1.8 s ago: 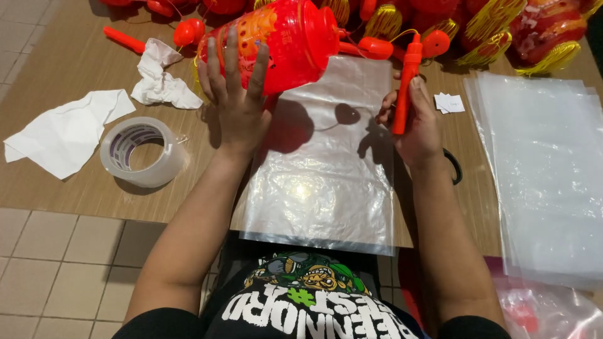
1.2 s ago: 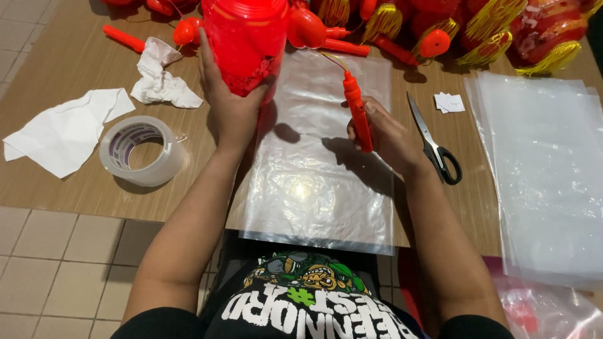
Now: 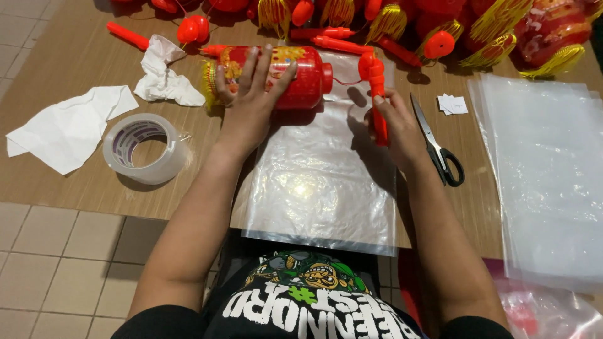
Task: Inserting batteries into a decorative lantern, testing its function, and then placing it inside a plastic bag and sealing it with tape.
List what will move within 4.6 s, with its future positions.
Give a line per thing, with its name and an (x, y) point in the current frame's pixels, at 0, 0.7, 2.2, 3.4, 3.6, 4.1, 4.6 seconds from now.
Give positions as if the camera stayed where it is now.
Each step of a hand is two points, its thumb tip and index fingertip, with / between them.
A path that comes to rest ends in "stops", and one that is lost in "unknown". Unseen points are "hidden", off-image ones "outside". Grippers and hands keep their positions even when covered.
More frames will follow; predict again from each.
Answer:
red decorative lantern with gold tassel: (271, 77) (297, 60) stops
red tube lantern handle: (379, 108) (338, 133) (335, 127) (327, 136) (325, 124) (321, 131) (323, 131)
small red handle cap: (376, 72) hidden (313, 117) (310, 99) (306, 96) stops
left hand: (259, 107)/(294, 64) (324, 137)/(330, 118) (326, 133)/(317, 101) (309, 93)/(324, 106) (310, 90)/(323, 101) (311, 90)/(326, 102) (307, 86)/(323, 98)
right hand: (377, 99)/(369, 98) (337, 144)/(329, 128) (342, 134)/(332, 123) (322, 130)/(308, 137) (320, 135)/(310, 124) (322, 134)/(306, 132) (324, 129)/(307, 131)

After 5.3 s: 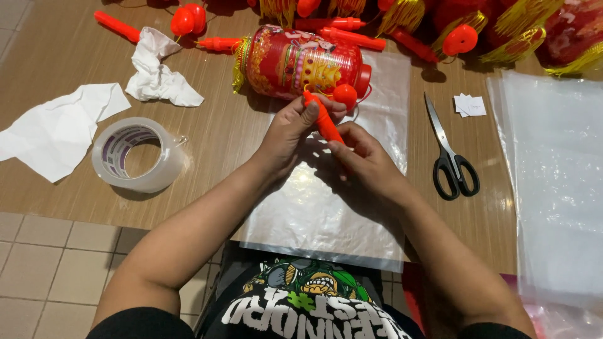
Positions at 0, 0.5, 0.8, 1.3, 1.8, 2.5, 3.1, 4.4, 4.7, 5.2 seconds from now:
red tube lantern handle: (330, 130) (332, 138) (335, 135) (341, 139) (360, 123) (376, 115) (363, 119) (381, 122) stops
small red handle cap: (311, 101) (309, 100) (309, 105) (309, 100) (298, 124) (312, 167) stops
pair of blue and white batteries: hidden hidden hidden hidden (334, 106) (323, 138) (323, 139) (329, 148) (332, 153) (436, 88)
left hand: (318, 100)/(330, 102) (316, 96)/(330, 102) (321, 106)/(331, 108) (317, 97)/(328, 100) (318, 115)/(315, 123) (310, 102)/(347, 125) (315, 104)/(349, 126) (321, 111)/(347, 133) (320, 109)/(339, 128) (304, 96)/(332, 110)
right hand: (320, 143)/(312, 140) (333, 141)/(316, 139) (328, 150)/(337, 135) (337, 149)/(349, 135) (350, 133)/(361, 115) (372, 119)/(370, 107) (358, 126)/(354, 111) (326, 159)/(324, 133) (330, 160)/(322, 144) (438, 84)/(437, 83)

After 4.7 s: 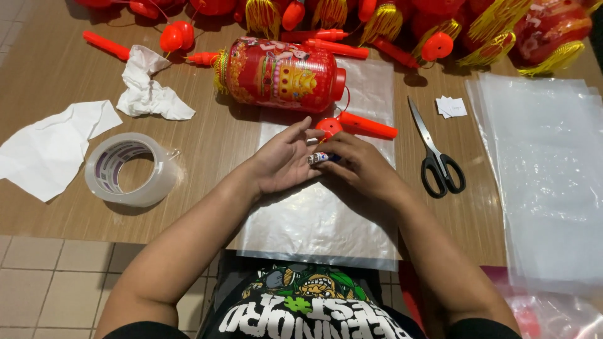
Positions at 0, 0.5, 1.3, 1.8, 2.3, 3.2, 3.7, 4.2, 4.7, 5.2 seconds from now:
red tube lantern handle: (368, 125) (368, 125) (368, 125) (368, 125) (368, 125) (376, 112) (352, 125) (358, 121) (354, 126) (354, 127)
small red handle cap: (304, 172) (304, 172) (304, 172) (304, 172) (304, 172) (276, 107) (296, 111) (306, 116) (305, 129) (306, 129)
pair of blue and white batteries: (322, 158) (417, 92) (479, 119) (478, 121) (475, 128) stops
left hand: (309, 116)/(329, 134) (293, 105)/(321, 117) (290, 104)/(325, 120) (292, 104)/(326, 121) (300, 112)/(309, 114) (300, 111)/(292, 94) (297, 117)/(299, 78) (309, 124)/(311, 105) (311, 137)/(313, 119) (310, 135)/(312, 119)
right hand: (321, 165)/(313, 150) (419, 88)/(418, 87) (467, 116)/(476, 112) (467, 129)/(480, 116) (496, 108)/(518, 102) (377, 126)/(380, 112) (357, 142)/(353, 121) (370, 129)/(367, 114) (366, 134)/(365, 117) (365, 138)/(365, 118)

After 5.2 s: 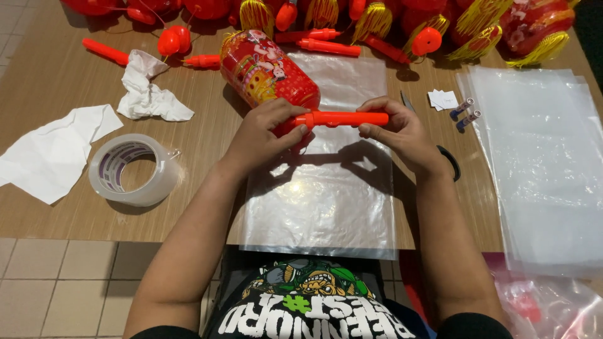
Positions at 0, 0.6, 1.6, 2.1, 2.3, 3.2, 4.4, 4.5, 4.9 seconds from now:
left hand: (308, 128)/(309, 112) (308, 128)/(310, 113) (307, 125)/(314, 109) (307, 128)/(313, 114) (305, 125)/(312, 112) (307, 121)/(310, 112) (303, 114)/(307, 103) (306, 119)/(310, 105) (306, 120)/(310, 106)
right hand: (360, 129)/(360, 110) (360, 131)/(361, 110) (365, 117)/(359, 121) (360, 124)/(354, 126) (358, 128)/(352, 126) (355, 128)/(356, 120) (354, 126)/(355, 114) (364, 112)/(359, 127) (352, 130)/(356, 115)

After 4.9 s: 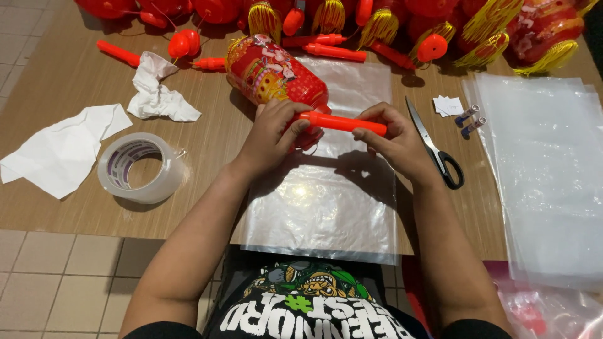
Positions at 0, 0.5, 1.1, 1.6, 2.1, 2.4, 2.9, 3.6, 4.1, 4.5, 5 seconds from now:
red decorative lantern with gold tassel: (276, 77) (276, 77) (276, 77) (275, 90) (297, 93) (319, 93) (316, 106) (314, 142) (317, 144) (338, 136) (333, 143)
red tube lantern handle: (349, 124) (347, 124) (342, 132) (384, 105) (416, 117) (423, 109) (419, 96) (365, 135) (358, 144) (374, 155) (373, 176)
small red handle cap: (306, 119) (304, 119) (303, 121) (363, 87) (416, 94) (433, 81) (425, 62) (366, 96) (356, 108) (374, 126) (372, 124)
left hand: (309, 122)/(313, 109) (307, 120)/(311, 113) (308, 123)/(309, 118) (250, 99)/(262, 69) (283, 125)/(287, 72) (299, 138)/(304, 83) (322, 143)/(290, 84) (291, 116)/(294, 86) (276, 104)/(283, 93) (222, 81)/(209, 71) (162, 122)/(156, 119)
right hand: (354, 133)/(358, 119) (353, 135)/(356, 116) (354, 132)/(343, 131) (405, 118)/(383, 125) (428, 125)/(390, 94) (442, 119)/(406, 117) (433, 109)/(397, 108) (356, 150)/(348, 113) (337, 151)/(343, 117) (366, 137)/(346, 128) (363, 150)/(347, 137)

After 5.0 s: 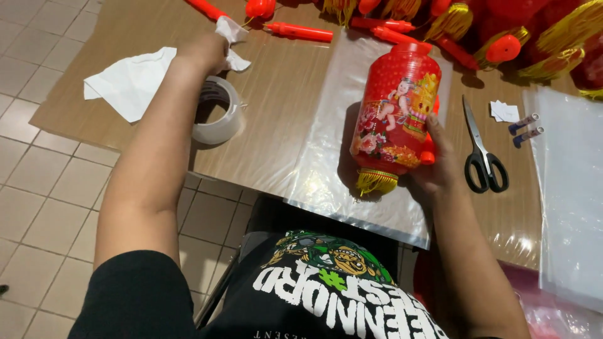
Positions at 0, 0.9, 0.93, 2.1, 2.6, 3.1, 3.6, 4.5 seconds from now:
red decorative lantern with gold tassel: (396, 111) (394, 121) (394, 121) (381, 95) (383, 98) (393, 99) (407, 89) (374, 119)
red tube lantern handle: (429, 149) (433, 130) (434, 129) hidden hidden hidden hidden hidden
crumpled white tissue: (229, 44) (419, 91) (416, 83) (414, 99) (424, 113) (395, 111) (433, 142) (381, 69)
left hand: (227, 70)/(223, 67) (403, 104)/(425, 85) (401, 100)/(423, 81) (402, 107)/(413, 91) (413, 124)/(422, 107) (379, 140)/(397, 107) (406, 160)/(432, 143) (374, 68)/(379, 64)
right hand: (429, 118)/(407, 110) (418, 123)/(402, 113) (419, 121)/(404, 112) (395, 141)/(432, 104) (373, 160)/(422, 118) (391, 148)/(439, 118) (472, 119)/(428, 104) (376, 170)/(416, 125)

